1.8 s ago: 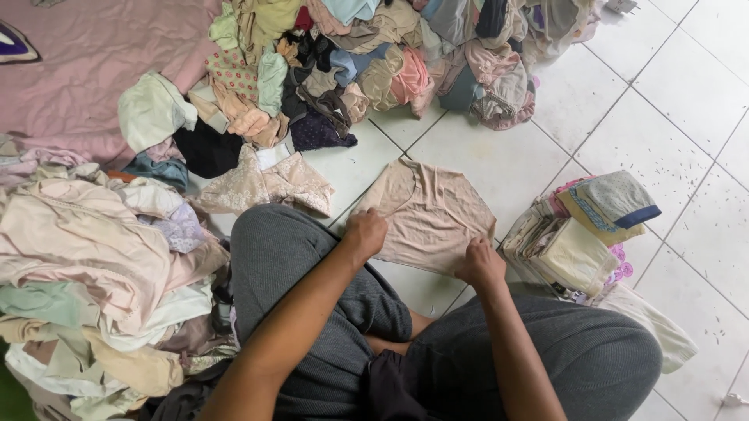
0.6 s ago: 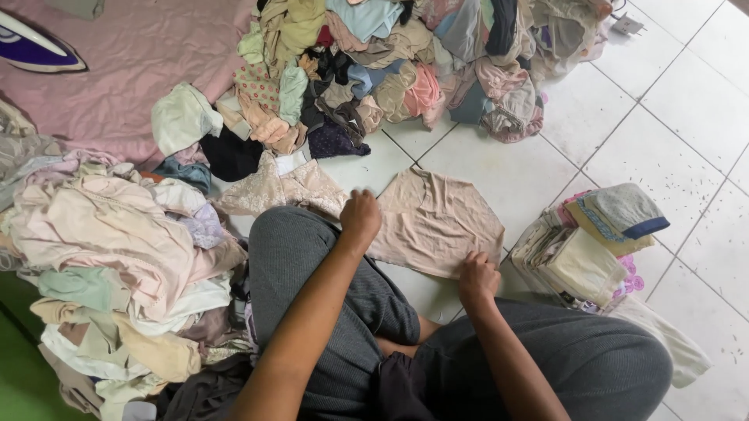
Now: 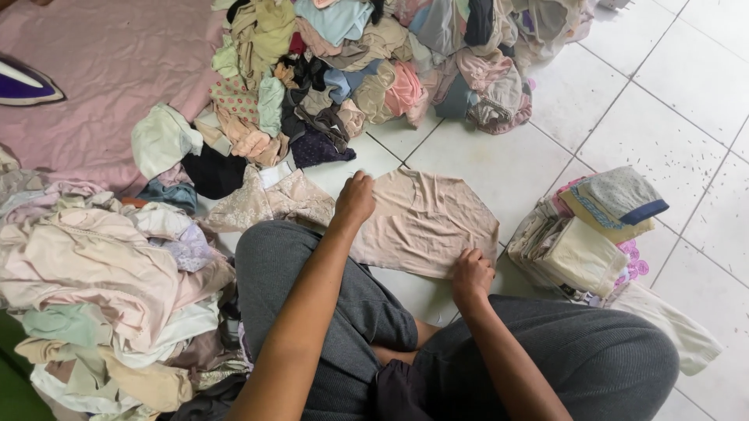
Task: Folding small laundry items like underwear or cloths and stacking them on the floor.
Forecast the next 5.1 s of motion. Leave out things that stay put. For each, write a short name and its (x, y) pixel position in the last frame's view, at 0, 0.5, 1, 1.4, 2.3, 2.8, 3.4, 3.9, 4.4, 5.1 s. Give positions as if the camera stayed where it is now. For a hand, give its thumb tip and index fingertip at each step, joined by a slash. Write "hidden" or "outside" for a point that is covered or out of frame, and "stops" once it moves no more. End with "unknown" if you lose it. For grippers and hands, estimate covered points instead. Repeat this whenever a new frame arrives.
left hand: (367, 193)/(369, 191) (352, 202)/(346, 200) (377, 264)/(372, 248) (387, 250)/(373, 245) (353, 256)/(354, 256) (364, 195)/(360, 200) (355, 199)/(358, 201) (348, 197)/(353, 195) (369, 209)/(365, 205) (408, 244)/(402, 254)
right hand: (470, 269)/(471, 264) (471, 264)/(471, 263) (473, 276)/(479, 273) (490, 270)/(493, 267) (488, 278)/(497, 281) (494, 225)/(490, 234) (502, 240)/(499, 250) (489, 230)/(497, 232) (487, 246)/(508, 233) (418, 219)/(421, 192)

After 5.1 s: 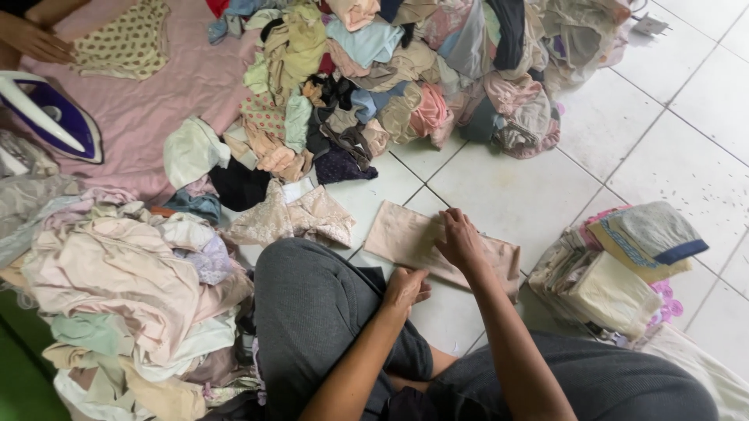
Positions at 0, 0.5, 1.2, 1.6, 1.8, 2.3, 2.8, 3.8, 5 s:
pale pinkish-beige underwear: (437, 247) (435, 251) (464, 243) (479, 197) (476, 194) (441, 252) (438, 259) stops
left hand: (426, 268)/(420, 277) (423, 259)/(418, 272) (446, 228)/(432, 218) (457, 177)/(451, 149) (442, 213)/(440, 176) (409, 274)/(405, 265) (405, 287)/(387, 285) (411, 266)/(414, 266) (425, 220)/(420, 207)
right hand: (438, 243)/(442, 215) (427, 243)/(434, 229) (488, 225)/(488, 224) (505, 187)/(517, 170) (480, 229)/(496, 208) (448, 292)/(457, 289) (450, 287)/(456, 287) (470, 285)/(469, 289) (469, 227)/(477, 215)

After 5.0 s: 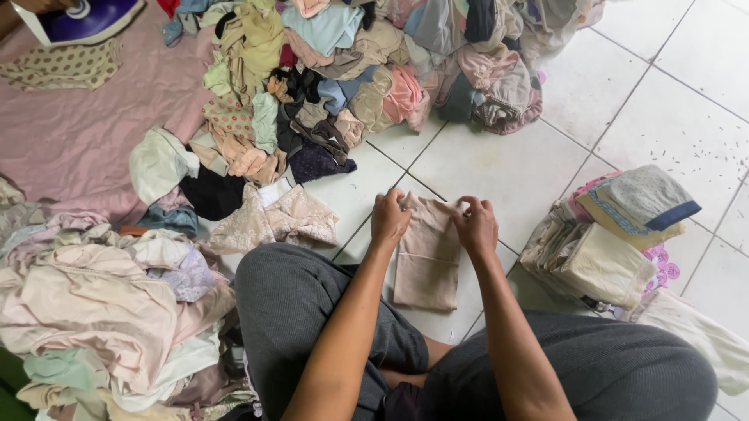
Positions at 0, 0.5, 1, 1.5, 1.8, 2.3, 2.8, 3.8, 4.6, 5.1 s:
pale pinkish-beige underwear: (427, 253) (427, 265) (430, 277) (429, 278) (429, 282) (434, 233) (428, 249) stops
left hand: (409, 213)/(403, 199) (410, 229)/(408, 211) (405, 283)/(411, 286) (400, 259)/(402, 241) (406, 256)/(407, 257) (407, 246)/(416, 249) (390, 248)/(391, 245) (399, 234)/(402, 233) stops
right hand: (455, 216)/(462, 201) (461, 234)/(467, 228) (458, 295)/(451, 291) (459, 276)/(471, 247) (444, 274)/(451, 265) (459, 253)/(457, 255) (453, 261)/(457, 260) (449, 251)/(457, 251) (442, 243)/(447, 246) (444, 243)/(455, 239)

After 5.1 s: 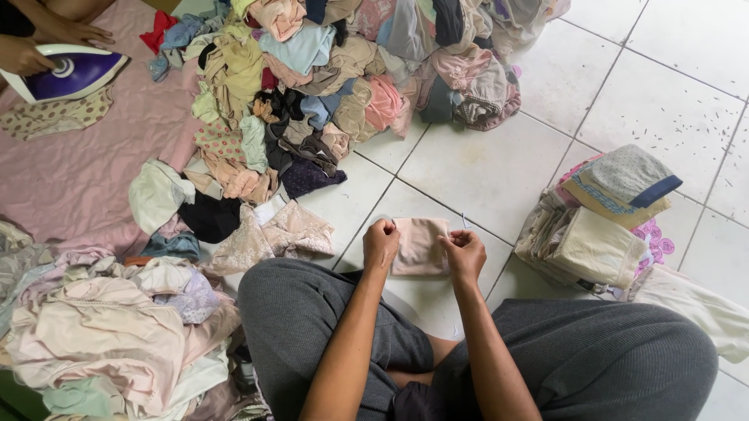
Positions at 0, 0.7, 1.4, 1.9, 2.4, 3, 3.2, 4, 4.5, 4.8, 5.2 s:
left hand: (394, 234)/(396, 233) (395, 233)/(396, 232) (396, 234)/(397, 233) (395, 228)/(395, 228) (390, 254)/(394, 254) (389, 270)/(396, 266) (388, 276)/(395, 274) (393, 246)/(391, 247) (388, 237)/(388, 237) stops
right hand: (439, 240)/(450, 236) (438, 233)/(445, 232) (438, 224)/(442, 227) (442, 221)/(447, 223) (435, 264)/(445, 263) (438, 268)/(443, 266) (442, 276)/(447, 273) (440, 245)/(445, 250) (440, 231)/(442, 239) stops

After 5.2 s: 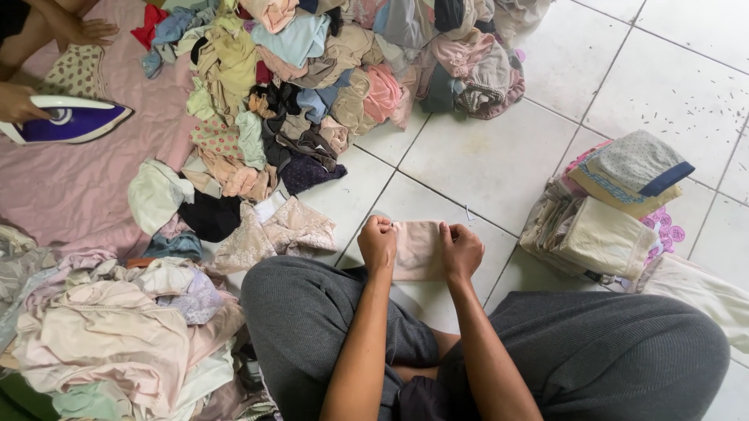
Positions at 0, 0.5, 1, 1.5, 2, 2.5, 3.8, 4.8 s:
left hand: (388, 230)/(389, 225) (386, 240)/(384, 237) (389, 248)/(390, 244) (425, 229)/(446, 230) (437, 231)/(442, 236) (437, 229)/(443, 237) (387, 228)/(385, 230) (386, 227)/(384, 230)
right hand: (443, 222)/(444, 233) (452, 225)/(450, 231) (444, 247)/(449, 248) (435, 263)/(447, 265) (441, 264)/(446, 266) (445, 254)/(446, 255) (440, 240)/(443, 248) (439, 222)/(440, 228)

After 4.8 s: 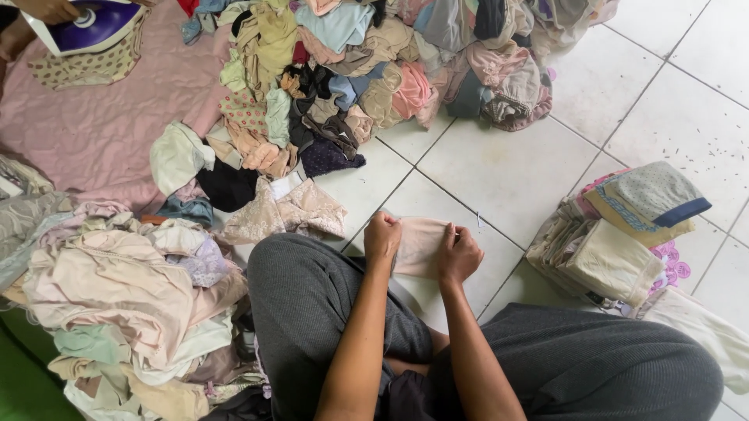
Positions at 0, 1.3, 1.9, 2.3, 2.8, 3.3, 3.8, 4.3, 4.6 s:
left hand: (398, 222)/(396, 225) (395, 265)/(393, 260) (397, 237)/(396, 241) (408, 240)/(408, 229) (412, 249)/(417, 249) (391, 238)/(386, 235) (407, 246)/(397, 243) stops
right hand: (451, 224)/(451, 232) (449, 255)/(453, 256) (455, 247)/(457, 250) (453, 235)/(466, 216) (436, 240)/(451, 216) (467, 242)/(480, 230) (434, 247)/(442, 251) (433, 238)/(441, 246) (439, 240)/(437, 247)

